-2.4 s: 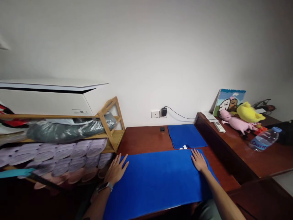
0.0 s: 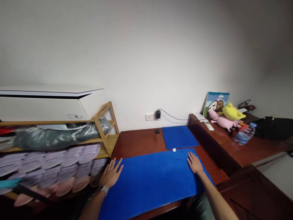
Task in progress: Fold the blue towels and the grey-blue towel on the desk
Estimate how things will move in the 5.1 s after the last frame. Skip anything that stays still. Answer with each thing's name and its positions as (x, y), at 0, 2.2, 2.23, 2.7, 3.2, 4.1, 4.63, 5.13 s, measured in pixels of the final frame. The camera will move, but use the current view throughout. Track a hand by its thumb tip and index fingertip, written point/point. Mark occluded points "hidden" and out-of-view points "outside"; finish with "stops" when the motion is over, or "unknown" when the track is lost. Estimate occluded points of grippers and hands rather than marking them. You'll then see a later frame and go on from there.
right hand: (188, 159)/(188, 153) (191, 168)/(190, 166) (191, 168)/(190, 166) (157, 170)/(157, 162) (187, 161)/(189, 155) (184, 157)/(185, 152) (194, 165)/(195, 159) (165, 182)/(165, 171)

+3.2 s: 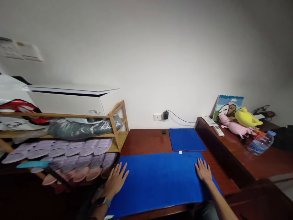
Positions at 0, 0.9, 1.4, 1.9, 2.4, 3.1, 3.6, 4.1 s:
left hand: (127, 172)/(125, 163) (133, 165)/(133, 157) (120, 183)/(121, 173) (152, 186)/(154, 174) (125, 188)/(126, 174) (126, 166)/(124, 158) stops
right hand: (193, 164)/(195, 158) (190, 160)/(191, 154) (200, 169)/(201, 162) (170, 182)/(170, 171) (199, 171)/(200, 164) (201, 160)/(202, 155) (194, 157)/(196, 152) (169, 160)/(169, 152)

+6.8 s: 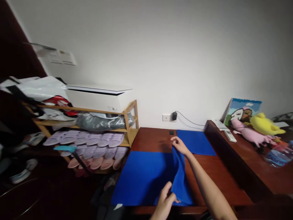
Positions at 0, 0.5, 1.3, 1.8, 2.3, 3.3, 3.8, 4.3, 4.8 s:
blue towel: (160, 179) (143, 182) (145, 183) (140, 160) (158, 177) (160, 171) (160, 170) (156, 176) (159, 177)
left hand: (177, 196)/(178, 194) (119, 201)/(119, 207) (118, 198)/(115, 204) (112, 153)/(109, 152) (127, 142)/(125, 136) (142, 137)/(141, 137) (152, 165)/(153, 158) (151, 176)/(152, 171) (147, 173)/(146, 163)
right hand: (171, 143)/(170, 141) (132, 156)/(129, 155) (138, 150)/(136, 148) (171, 134)/(170, 133) (196, 145)/(192, 142) (179, 135)/(179, 135) (165, 180)/(166, 169) (174, 169)/(174, 160) (175, 161)/(176, 154)

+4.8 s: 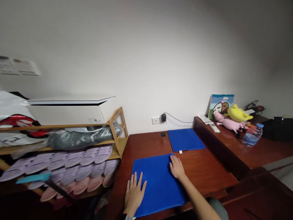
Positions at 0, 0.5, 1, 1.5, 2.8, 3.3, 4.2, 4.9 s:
left hand: (144, 181)/(141, 172) (162, 167)/(162, 159) (142, 166)/(139, 159) (156, 161)/(155, 154) (161, 163)/(161, 156) (141, 163)/(140, 157) (142, 173)/(140, 165) (152, 176)/(150, 167)

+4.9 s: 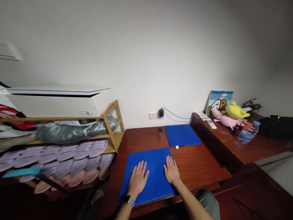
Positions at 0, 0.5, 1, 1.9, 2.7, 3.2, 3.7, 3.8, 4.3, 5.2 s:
left hand: (148, 171)/(146, 162) (150, 175)/(148, 165) (137, 186)/(133, 175) (149, 169)/(148, 160) (148, 169)/(147, 159) (142, 158)/(140, 152) (134, 160)/(132, 153) (140, 159)/(139, 151) (137, 160)/(135, 154) (152, 158)/(152, 150)
right hand: (165, 165)/(167, 157) (166, 171)/(168, 161) (166, 172)/(167, 163) (166, 173)/(167, 164) (161, 153)/(163, 147) (162, 153)/(163, 147) unknown

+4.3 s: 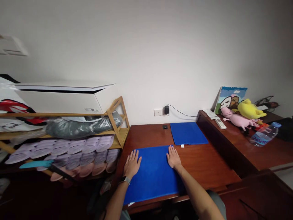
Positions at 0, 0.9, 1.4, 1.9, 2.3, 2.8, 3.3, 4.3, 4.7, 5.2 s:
left hand: (142, 157)/(140, 151) (157, 155)/(156, 148) (141, 160)/(139, 152) (161, 160)/(160, 152) (140, 167)/(138, 159) (153, 167)/(152, 158) (140, 180)/(136, 169) (140, 180)/(136, 169) (140, 180)/(136, 170) (149, 168)/(147, 158)
right hand: (167, 154)/(169, 147) (167, 152)/(169, 145) (167, 155)/(168, 148) (168, 157)/(169, 150) (168, 158)/(170, 150) (169, 168)/(171, 159) (169, 168)/(171, 159) (170, 177)/(172, 167) (166, 156)/(167, 149) (166, 153)/(167, 146)

